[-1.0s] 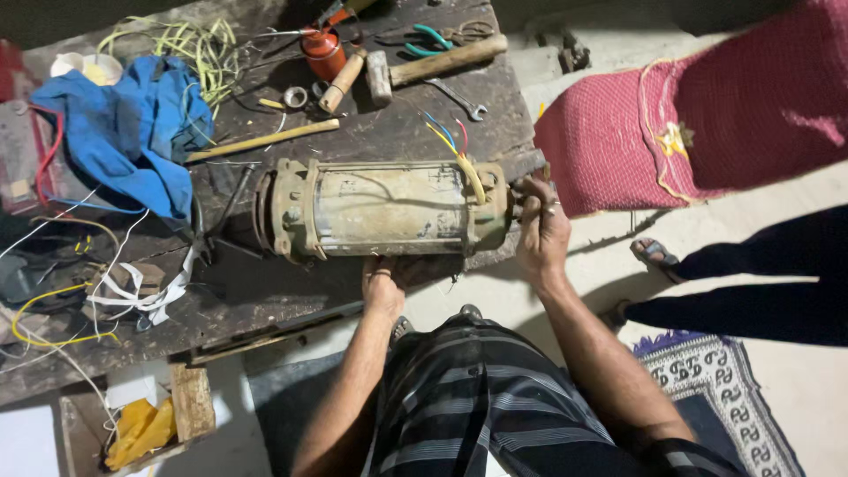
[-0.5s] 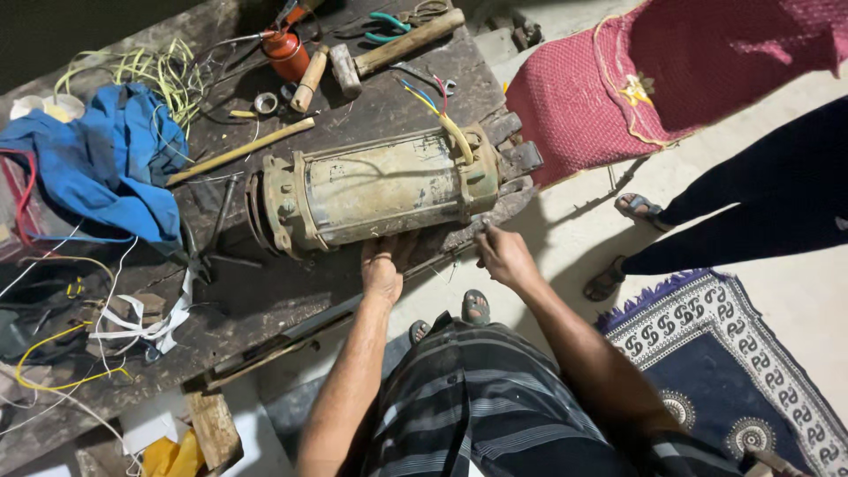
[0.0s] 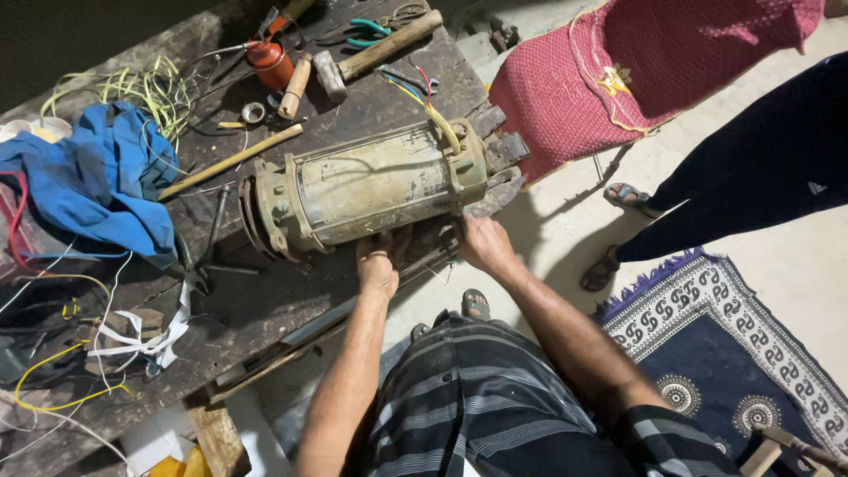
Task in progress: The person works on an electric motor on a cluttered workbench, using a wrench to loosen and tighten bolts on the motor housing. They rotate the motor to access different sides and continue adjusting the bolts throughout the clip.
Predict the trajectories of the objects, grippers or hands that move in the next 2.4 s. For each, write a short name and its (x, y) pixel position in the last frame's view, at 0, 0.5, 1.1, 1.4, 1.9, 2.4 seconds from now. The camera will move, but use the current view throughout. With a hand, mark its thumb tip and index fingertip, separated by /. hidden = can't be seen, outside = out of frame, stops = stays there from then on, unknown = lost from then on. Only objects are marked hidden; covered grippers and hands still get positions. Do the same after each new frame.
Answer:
small metal wrench: (465, 219) (475, 236) (459, 220) (466, 235) (473, 240) hidden
right hand: (458, 229)/(462, 225) (468, 234)/(473, 255) (459, 231)/(467, 229) (464, 234)/(462, 234) (471, 239)/(468, 252) (455, 259)/(456, 226)

